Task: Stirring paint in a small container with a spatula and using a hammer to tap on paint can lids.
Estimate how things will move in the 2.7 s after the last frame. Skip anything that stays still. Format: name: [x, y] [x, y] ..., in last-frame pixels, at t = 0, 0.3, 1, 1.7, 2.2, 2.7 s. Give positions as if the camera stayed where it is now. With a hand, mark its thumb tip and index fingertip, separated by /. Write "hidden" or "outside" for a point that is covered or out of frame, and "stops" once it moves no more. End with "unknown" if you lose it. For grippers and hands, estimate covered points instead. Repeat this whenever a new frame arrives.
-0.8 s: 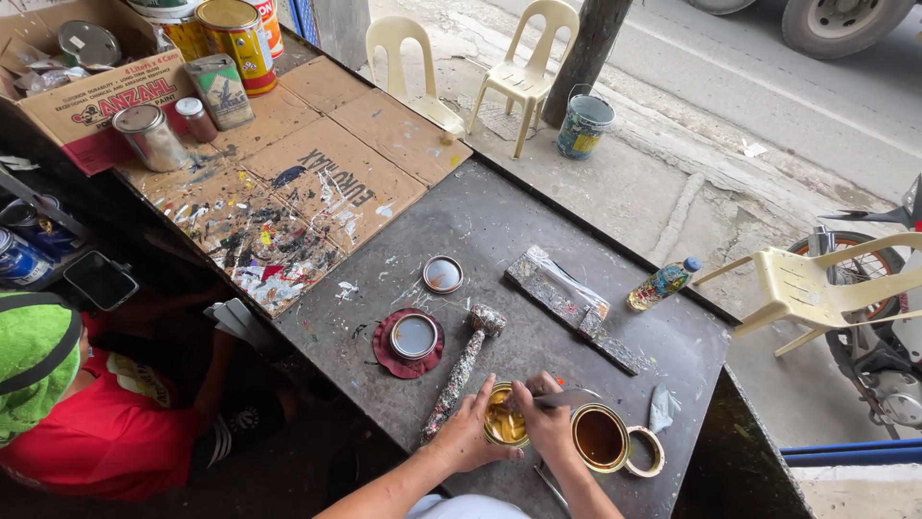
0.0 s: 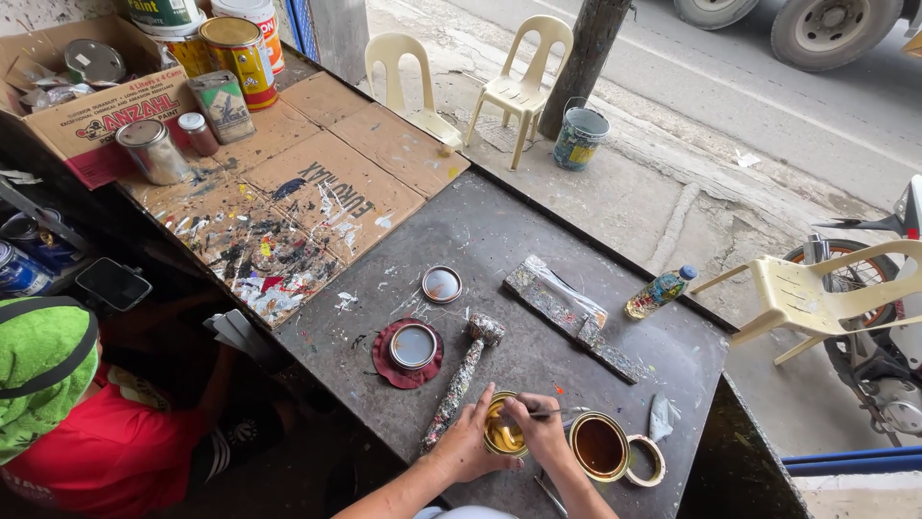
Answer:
metal paint spatula: [534, 415] [545, 394] [539, 406] [541, 430] [534, 429] [538, 438]
right hand: [503, 401]/[518, 425] [510, 383]/[523, 409] [504, 395]/[517, 421] [507, 412]/[501, 430] [503, 409]/[511, 434] [505, 419]/[521, 446]

